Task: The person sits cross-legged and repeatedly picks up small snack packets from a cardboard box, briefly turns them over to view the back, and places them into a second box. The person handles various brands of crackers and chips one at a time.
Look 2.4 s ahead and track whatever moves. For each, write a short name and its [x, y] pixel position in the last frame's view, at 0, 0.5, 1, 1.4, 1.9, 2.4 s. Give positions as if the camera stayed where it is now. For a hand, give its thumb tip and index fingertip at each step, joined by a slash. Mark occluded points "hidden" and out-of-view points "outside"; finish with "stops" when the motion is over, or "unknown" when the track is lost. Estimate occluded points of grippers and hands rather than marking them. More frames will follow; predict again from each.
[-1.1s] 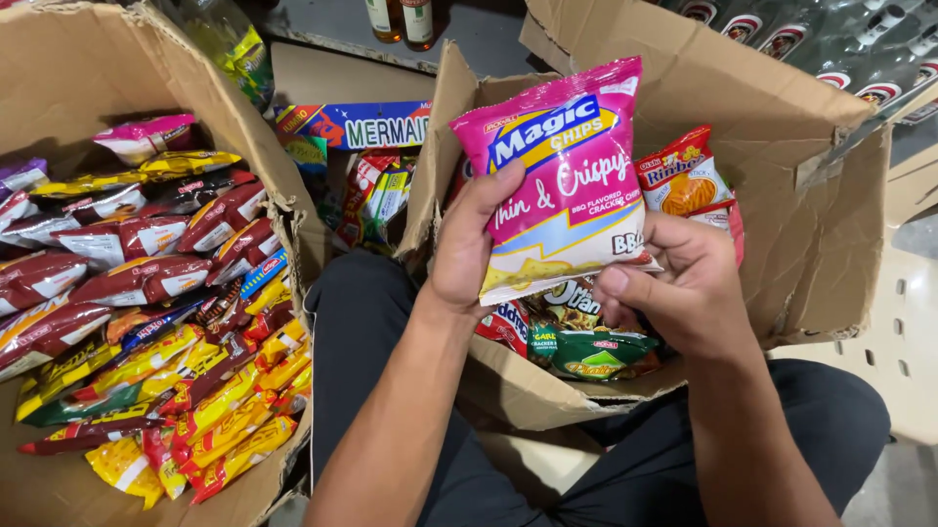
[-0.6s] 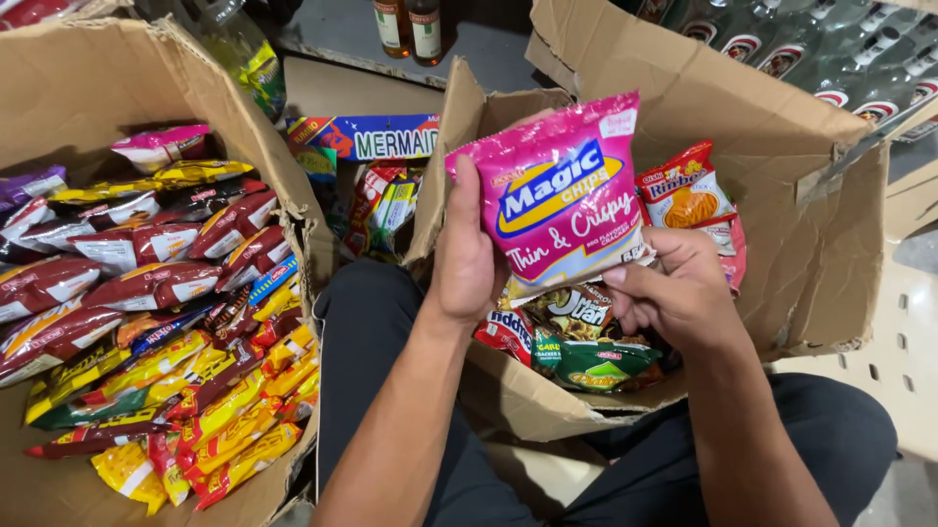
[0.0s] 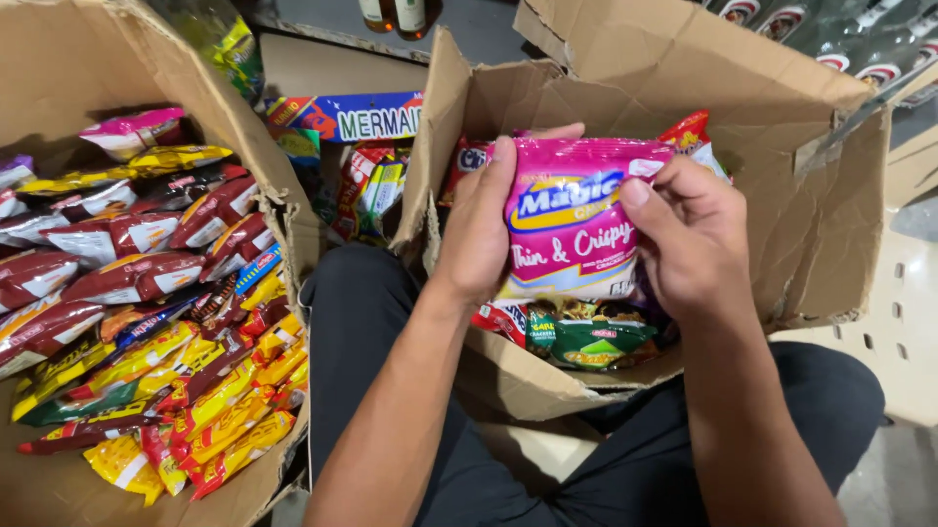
pink Magic Chips cracker packet: [576, 217] [606, 228] [573, 230] [561, 194] [531, 166] [547, 219]
left hand: [502, 137]/[574, 131] [534, 160]/[561, 150] [582, 261]/[574, 135] [547, 217]/[524, 101] [458, 129]/[496, 124] [405, 121]/[482, 127]
right hand: [639, 188]/[624, 179] [656, 179]/[649, 197] [691, 181]/[662, 169] [573, 293]/[617, 141] [569, 250]/[548, 292] [569, 338]/[541, 285]

